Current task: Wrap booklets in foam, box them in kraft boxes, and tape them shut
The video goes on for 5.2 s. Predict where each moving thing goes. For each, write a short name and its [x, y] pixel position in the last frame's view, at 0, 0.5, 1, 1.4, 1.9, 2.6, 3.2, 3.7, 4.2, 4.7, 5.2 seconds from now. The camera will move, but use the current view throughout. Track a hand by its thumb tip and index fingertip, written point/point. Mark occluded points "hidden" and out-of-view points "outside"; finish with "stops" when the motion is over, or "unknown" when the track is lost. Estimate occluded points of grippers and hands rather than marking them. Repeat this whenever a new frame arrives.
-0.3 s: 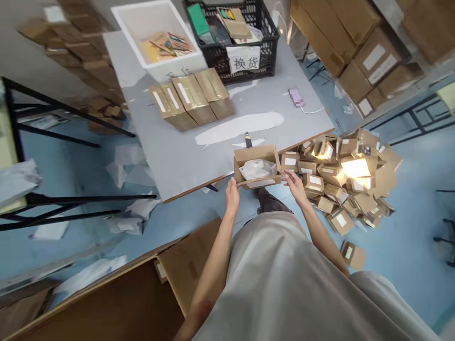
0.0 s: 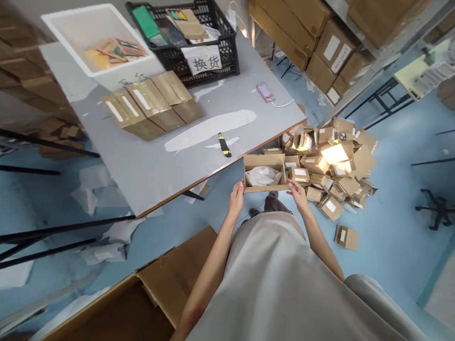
white foam wrap: [263, 175] [323, 170] hidden hidden hidden hidden hidden hidden hidden hidden hidden
open kraft box: [264, 173] [322, 170] [355, 167] hidden hidden hidden hidden hidden hidden hidden hidden
taped kraft box with white label: [179, 97] [179, 97] [179, 97] [179, 97] [179, 97] [177, 97] [196, 105] [182, 160] [187, 157] [193, 157] [184, 159]
left hand: [241, 181]/[246, 180] [313, 173]/[311, 174] [337, 178]/[338, 179] [285, 162]/[283, 165] [188, 157]/[191, 157] [164, 112]/[163, 107] [170, 133]/[174, 132] [147, 160]/[148, 157] [164, 173]/[165, 166] [180, 179]/[173, 173] [164, 175]/[164, 173]
right hand: [288, 182]/[285, 181] [349, 179]/[340, 179] [361, 171]/[355, 173] [292, 155]/[289, 159] [214, 139]/[218, 144] [164, 107]/[179, 98] [191, 108]/[199, 96] [189, 169]/[178, 155] [197, 156]/[198, 154] [199, 158]/[209, 146] [190, 149]/[197, 148]

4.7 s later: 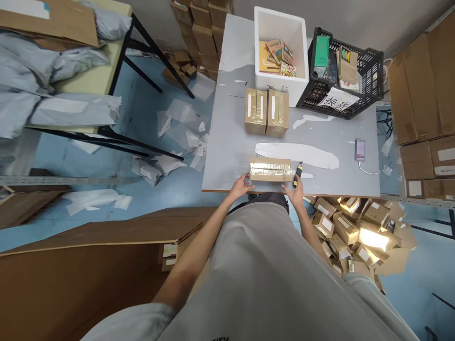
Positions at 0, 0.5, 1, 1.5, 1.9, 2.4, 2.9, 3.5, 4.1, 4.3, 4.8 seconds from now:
taped kraft box with white label: [271, 170] [265, 170] [262, 173] [261, 173] [259, 172] [260, 169] [258, 171] [257, 167] [258, 176] [258, 176] [258, 171]
left hand: [254, 186]/[250, 174] [249, 179]/[247, 173] [240, 183]/[242, 180] [238, 175]/[238, 171] [232, 180]/[233, 173] [241, 180]/[241, 174] [235, 175]/[238, 176] [240, 181]/[238, 176] [236, 178]/[236, 176] [234, 181]/[235, 178] [238, 180]/[241, 174]
right hand: [282, 183]/[292, 175] [284, 177]/[284, 172] [281, 185]/[279, 184] [281, 175]/[280, 172] [282, 179]/[280, 177] [275, 181]/[275, 179] [279, 176]/[276, 177] [274, 180]/[275, 176] [280, 179]/[279, 178] [283, 181]/[281, 179] [275, 180]/[275, 177]

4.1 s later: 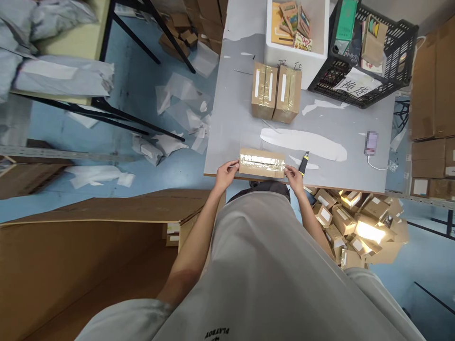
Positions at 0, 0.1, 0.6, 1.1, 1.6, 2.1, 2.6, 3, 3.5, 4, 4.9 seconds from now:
taped kraft box with white label: [262, 163] [262, 163] [262, 158] [263, 159] [264, 156] [261, 165] [283, 172] [276, 168] [267, 164] [282, 168] [272, 161]
left hand: [239, 164]/[239, 162] [237, 166]/[238, 164] [241, 166]/[244, 160] [239, 167]/[241, 163] [239, 161]/[241, 157] [238, 166]/[239, 162] [256, 164]/[255, 164] [266, 166]/[264, 165] [242, 160]/[243, 161] [268, 165]/[266, 164] [279, 173]/[280, 163]
right hand: [285, 169]/[284, 167] [288, 170]/[286, 168] [280, 169]/[279, 165] [284, 168]/[280, 168] [283, 165]/[282, 164] [280, 165]/[281, 169] [307, 170]/[303, 172] [291, 168]/[291, 164] [281, 165]/[279, 160] [303, 168]/[305, 164] [294, 165]/[291, 164]

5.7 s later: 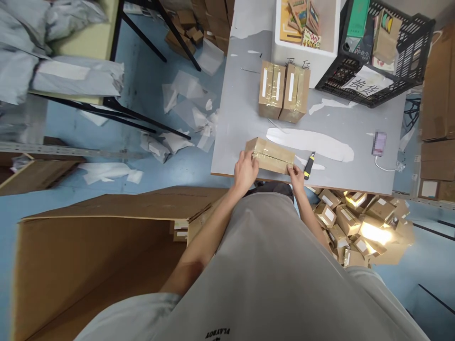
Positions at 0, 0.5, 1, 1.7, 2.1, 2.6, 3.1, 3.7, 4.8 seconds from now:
taped kraft box with white label: [270, 156] [255, 156] [258, 158] [273, 151] [271, 155] [267, 163] stops
pair of taped kraft boxes: [284, 91] [284, 91] [284, 91] [284, 91] [284, 91] [284, 91] [282, 85] [317, 95] [312, 93]
left hand: [258, 160]/[257, 151] [244, 159]/[245, 158] unknown
right hand: [290, 165]/[289, 164] [245, 177]/[245, 163] [247, 180]/[248, 162] [284, 167]/[291, 163] [284, 171]/[287, 168] [289, 160]/[289, 161] [291, 106]/[297, 108] [321, 119]/[324, 122] [304, 166]/[307, 165]

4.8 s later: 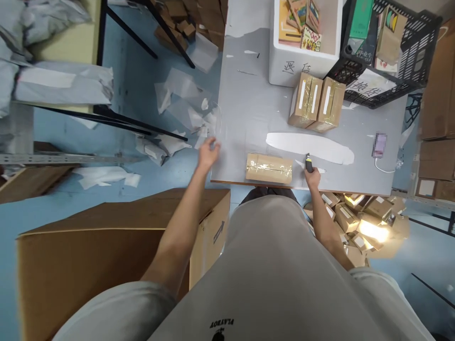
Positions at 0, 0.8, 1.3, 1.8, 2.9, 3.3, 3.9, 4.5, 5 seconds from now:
taped kraft box with white label: [269, 169] [286, 162] [285, 162] [284, 160] [270, 166] [285, 164] [289, 164] stops
black and yellow utility knife: [309, 165] [314, 155] [276, 165] [274, 162] [303, 164] [312, 157] [299, 171] [281, 177] [280, 180]
right hand: [305, 170]/[308, 169] [313, 155]/[310, 158] [283, 168]/[278, 161] [282, 165]/[277, 160] [297, 161]/[302, 170] [302, 160]/[309, 165] [300, 175]/[301, 166] [286, 182]/[284, 171] [285, 186]/[284, 176]

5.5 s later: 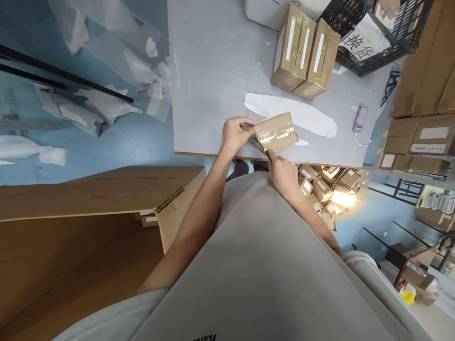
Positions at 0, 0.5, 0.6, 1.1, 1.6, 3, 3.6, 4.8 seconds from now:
black and yellow utility knife: [265, 151] [269, 155] [276, 154] [299, 130] [299, 134] [297, 137] [295, 135] [300, 143]
left hand: [257, 129]/[257, 126] [258, 126]/[256, 124] [258, 124]/[255, 122] [258, 130]/[251, 119] [289, 132]/[289, 124] [288, 135]/[291, 126] stops
right hand: [271, 163]/[269, 151] [279, 166]/[272, 155] [283, 161]/[276, 151] [294, 133]/[296, 139] [300, 138]/[297, 128] [300, 148]/[299, 133] [299, 148]/[297, 131] [304, 155]/[302, 140]

